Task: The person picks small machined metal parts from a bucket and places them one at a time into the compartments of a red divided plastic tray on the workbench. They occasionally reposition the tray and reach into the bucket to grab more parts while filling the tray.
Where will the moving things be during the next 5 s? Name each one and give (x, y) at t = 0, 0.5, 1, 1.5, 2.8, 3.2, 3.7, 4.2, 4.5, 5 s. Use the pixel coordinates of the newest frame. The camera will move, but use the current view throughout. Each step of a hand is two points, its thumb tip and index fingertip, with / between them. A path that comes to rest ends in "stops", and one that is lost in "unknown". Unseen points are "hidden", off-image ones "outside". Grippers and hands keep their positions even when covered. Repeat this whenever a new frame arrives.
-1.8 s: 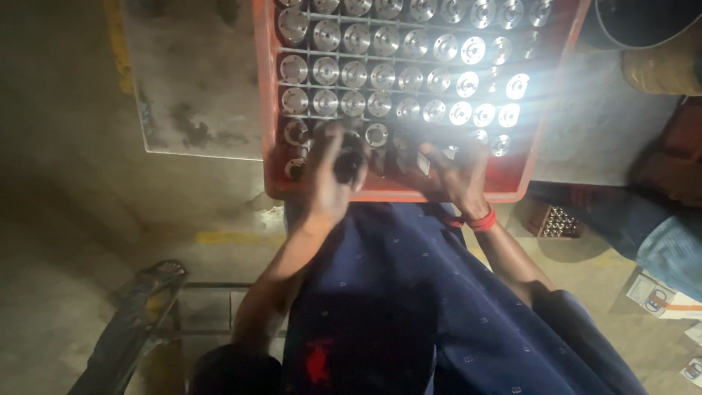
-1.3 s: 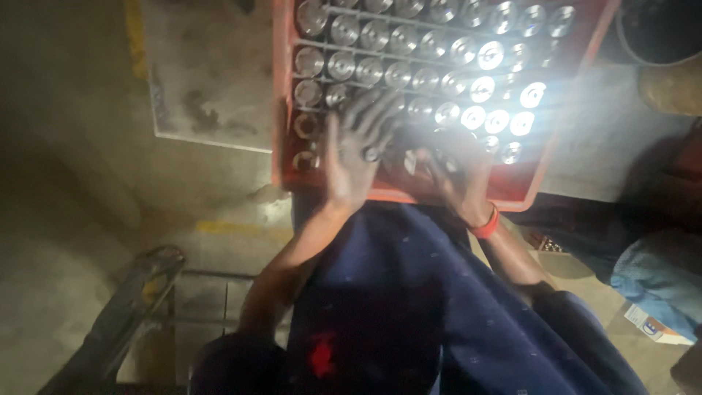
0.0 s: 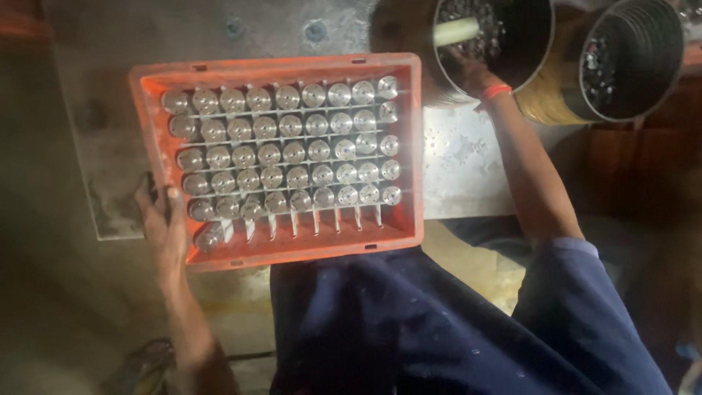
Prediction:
handful of small dark metal parts: hidden (474, 38) (509, 37) (290, 200) (230, 206) (226, 202) (215, 198) (215, 198) (216, 199) (230, 191)
left hand: (175, 189)/(146, 176) (168, 184)/(147, 175) (168, 183)/(153, 173) (272, 188)/(295, 177) (214, 198)/(225, 180) (221, 191)/(232, 181) (201, 182)/(213, 168) (198, 181)/(213, 171) (206, 180)/(208, 151) (210, 172)/(224, 173)
right hand: (443, 66)/(452, 58) (447, 27)/(462, 20) outside (299, 183)/(304, 157) (249, 175)/(248, 161) (265, 162)/(268, 155) (263, 160)/(260, 146) (251, 124)/(251, 114) (254, 129)/(256, 118) (253, 93)/(258, 82)

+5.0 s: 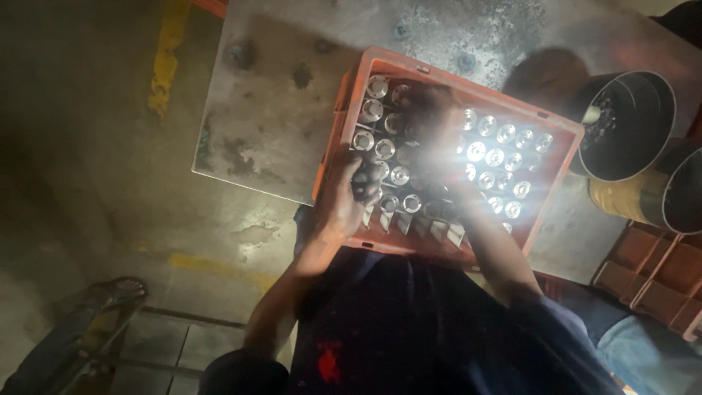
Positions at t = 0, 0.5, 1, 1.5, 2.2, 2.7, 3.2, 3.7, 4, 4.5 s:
handful of small dark metal parts: (367, 179) (380, 187) (367, 194) (386, 191) (382, 189) (374, 188) (375, 171) (372, 188) (385, 200) (375, 204)
left hand: (359, 156)/(367, 160) (393, 181)/(392, 172) (365, 171)/(379, 171) (393, 183)/(394, 164) (391, 174)/(395, 178) (372, 161)/(378, 168) (386, 160)/(393, 158) (380, 169)/(385, 165) (393, 194)/(394, 183) (376, 185)/(382, 186)
right hand: (410, 99)/(416, 91) (396, 177)/(389, 164) (402, 179)/(399, 173) (407, 184)/(405, 173) (401, 182)/(400, 166) (412, 141)/(415, 129) (409, 158)/(406, 150) (429, 111)/(434, 101) (413, 202)/(411, 183) (422, 173)/(420, 172)

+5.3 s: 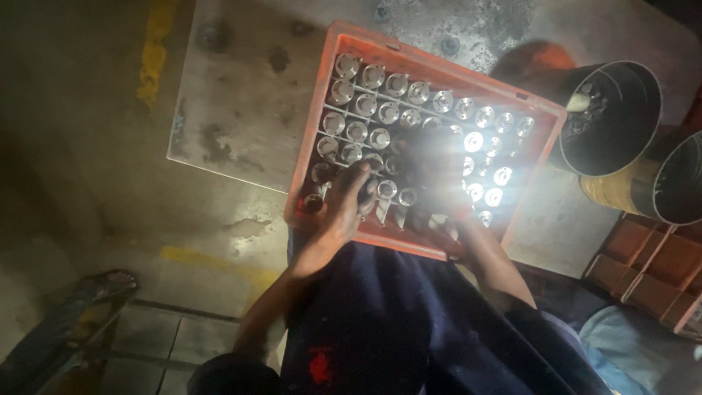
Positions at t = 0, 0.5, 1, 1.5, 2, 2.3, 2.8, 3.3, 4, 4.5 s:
handful of small dark metal parts: (365, 187) (360, 177) (363, 171) (354, 174) (376, 177) hidden hidden hidden hidden hidden
left hand: (367, 166)/(376, 170) (370, 161)/(376, 158) (381, 166)/(381, 144) (357, 160)/(359, 153) (390, 182)/(388, 157) (378, 175)/(375, 165) (347, 164)/(340, 154) (260, 136)/(251, 127) (238, 132)/(224, 128) (240, 133)/(230, 126)
right hand: (397, 146)/(401, 135) (415, 150)/(419, 134) (399, 155)/(399, 140) (424, 127)/(435, 112) (400, 183)/(398, 173) (418, 184)/(418, 173) (478, 158)/(476, 145) (538, 125)/(529, 109) (550, 100)/(542, 102) (581, 95)/(568, 93)

